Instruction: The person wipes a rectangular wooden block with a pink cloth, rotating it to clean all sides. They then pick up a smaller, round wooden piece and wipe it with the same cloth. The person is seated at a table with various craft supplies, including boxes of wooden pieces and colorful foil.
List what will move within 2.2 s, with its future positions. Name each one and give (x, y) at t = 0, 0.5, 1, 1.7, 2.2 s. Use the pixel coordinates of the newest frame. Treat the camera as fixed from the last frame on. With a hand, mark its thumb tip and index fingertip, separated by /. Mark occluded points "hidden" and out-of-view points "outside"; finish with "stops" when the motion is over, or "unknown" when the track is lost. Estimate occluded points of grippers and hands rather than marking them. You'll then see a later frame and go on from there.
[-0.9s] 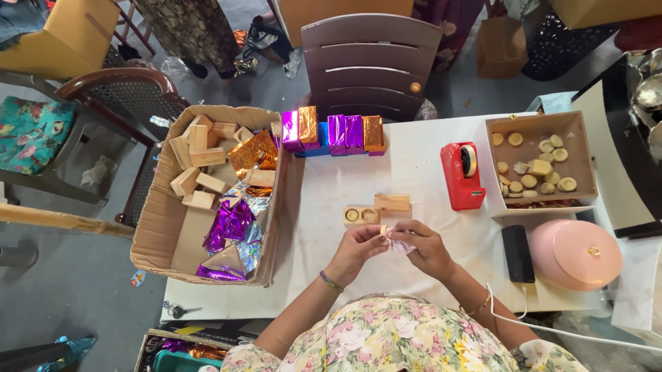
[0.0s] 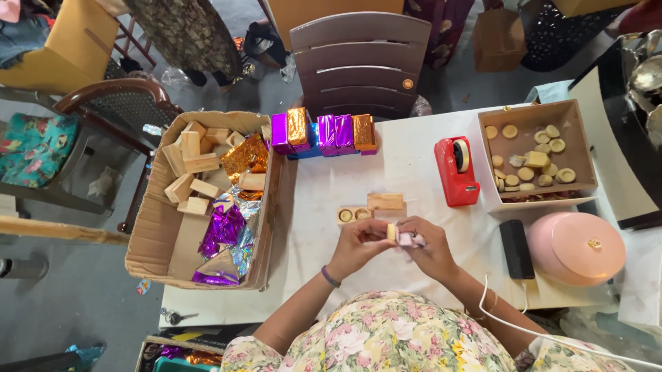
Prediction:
small round wooden piece: (391, 231) (398, 226) (396, 224) (380, 217) (386, 235)
pink cloth: (410, 239) (419, 232) (415, 237) (395, 230) (404, 230)
left hand: (389, 240)/(391, 227) (399, 242)/(399, 222) (398, 237)/(398, 220) (379, 228)/(381, 213) (387, 245)/(383, 226)
right hand: (404, 245)/(399, 232) (414, 237)/(409, 225) (414, 234)/(405, 222) (400, 232)/(388, 221) (398, 233)/(394, 226)

